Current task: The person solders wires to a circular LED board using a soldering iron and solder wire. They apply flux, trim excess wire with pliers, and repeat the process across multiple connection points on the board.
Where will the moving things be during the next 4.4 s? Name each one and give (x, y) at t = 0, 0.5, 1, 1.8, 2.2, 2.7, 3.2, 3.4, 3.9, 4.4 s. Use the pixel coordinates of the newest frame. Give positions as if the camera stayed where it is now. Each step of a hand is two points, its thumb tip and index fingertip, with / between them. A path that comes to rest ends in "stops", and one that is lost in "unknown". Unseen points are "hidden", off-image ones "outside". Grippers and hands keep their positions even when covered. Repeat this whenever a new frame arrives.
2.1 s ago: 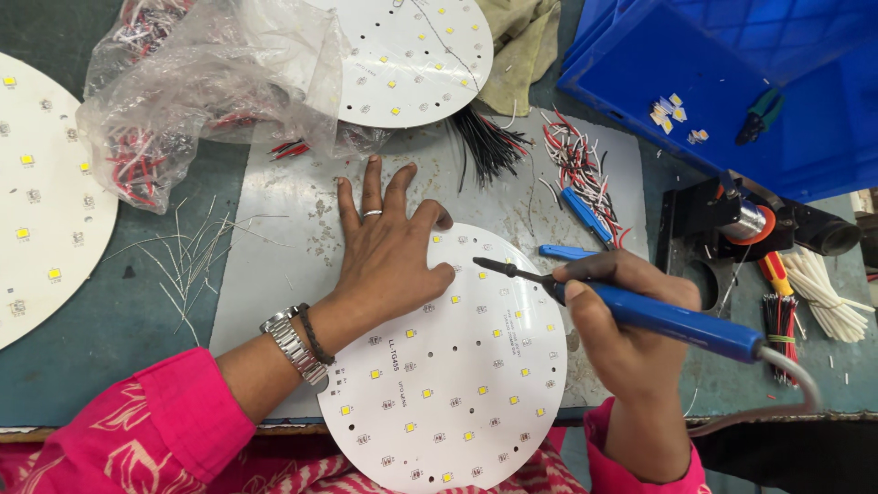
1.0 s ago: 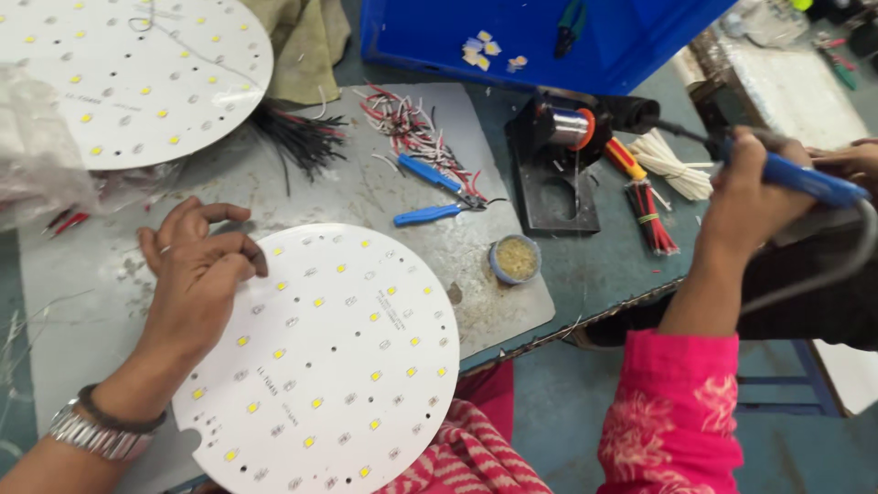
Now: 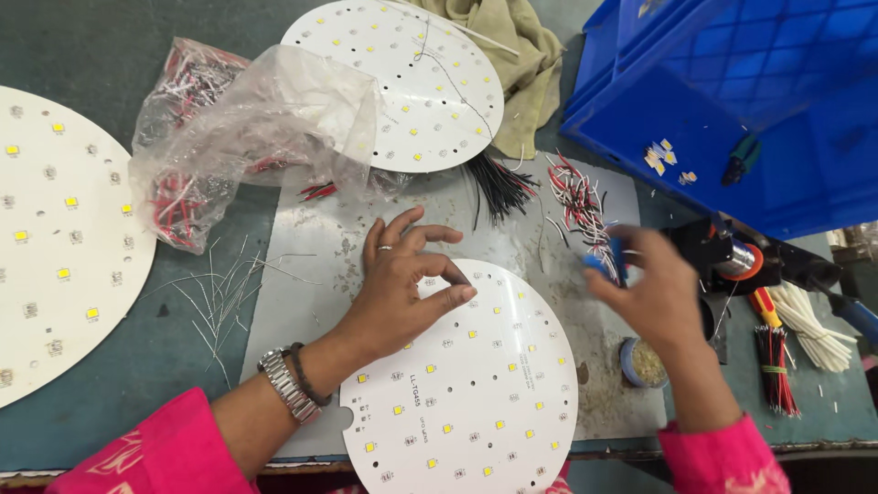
blue-handled cutting pliers: (604, 263) (583, 293) (534, 298) (529, 304) (530, 306) (544, 303) (536, 303) (535, 302) (531, 302) (528, 304)
left hand: (468, 298)/(459, 297) (467, 279)/(457, 279) (476, 278)/(465, 278) (476, 284)/(470, 284) (477, 287)/(468, 285) (479, 287)/(469, 286) (480, 289)/(471, 288) (481, 290)/(471, 288) (481, 289)/(472, 287) (468, 302)/(468, 294)
right hand: (593, 274)/(618, 235) (768, 312)/(613, 225) (685, 369)/(583, 252) (658, 373)/(566, 284) (652, 371)/(565, 289) (689, 374)/(589, 275) (669, 367)/(581, 281) (666, 368)/(579, 281) (658, 368)/(577, 279) (651, 370)/(575, 282)

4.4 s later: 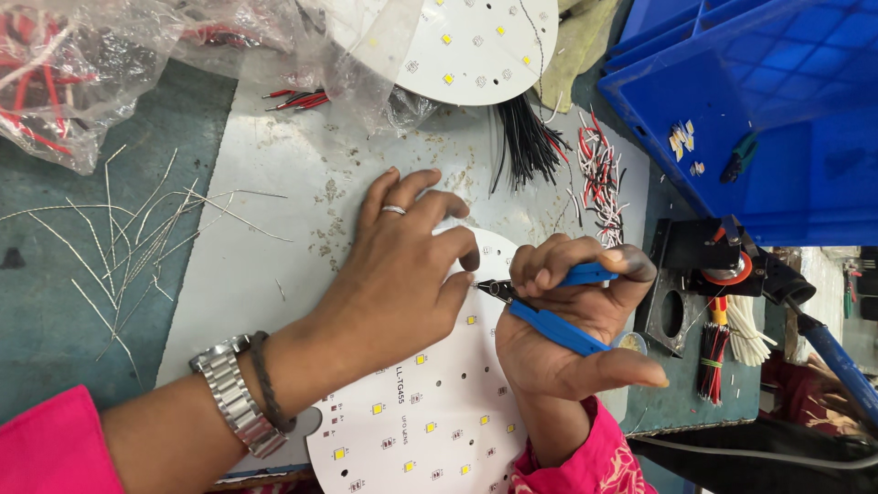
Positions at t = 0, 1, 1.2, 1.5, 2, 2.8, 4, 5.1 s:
blue-handled cutting pliers: (549, 299) (547, 301) (547, 301) (547, 301) (598, 301) (592, 408) (637, 422) (585, 221)
left hand: (464, 276)/(465, 265) (441, 280)/(458, 261) (440, 281)/(458, 262) (442, 282)/(459, 262) (439, 276)/(454, 263) (439, 312)/(452, 224) (383, 330)/(362, 321) (168, 169)/(170, 152)
right hand: (667, 391)/(594, 275) (665, 404)/(589, 279) (660, 402)/(587, 281) (663, 401)/(588, 280) (721, 409)/(655, 276) (670, 491)/(625, 352) (748, 468)/(669, 330) (311, 208)/(319, 187)

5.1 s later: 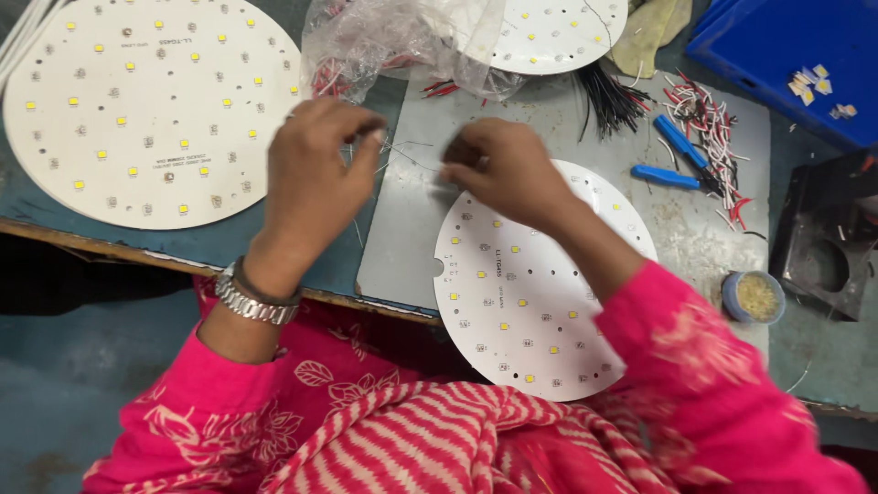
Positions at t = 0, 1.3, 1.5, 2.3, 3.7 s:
small blue flux cup: (753, 296) (753, 296) (753, 296) (753, 296) (675, 329)
thin bare wire piece: (412, 158) (568, 304) (574, 329) (583, 348) (606, 325)
left hand: (374, 137)/(375, 129) (558, 318)/(564, 305) (564, 337)/(567, 326) (572, 356)/(567, 352) (581, 335)/(585, 317)
right hand: (447, 173)/(453, 161) (571, 314)/(584, 303) (577, 333)/(590, 328) (583, 352)/(608, 345) (605, 341)/(740, 335)

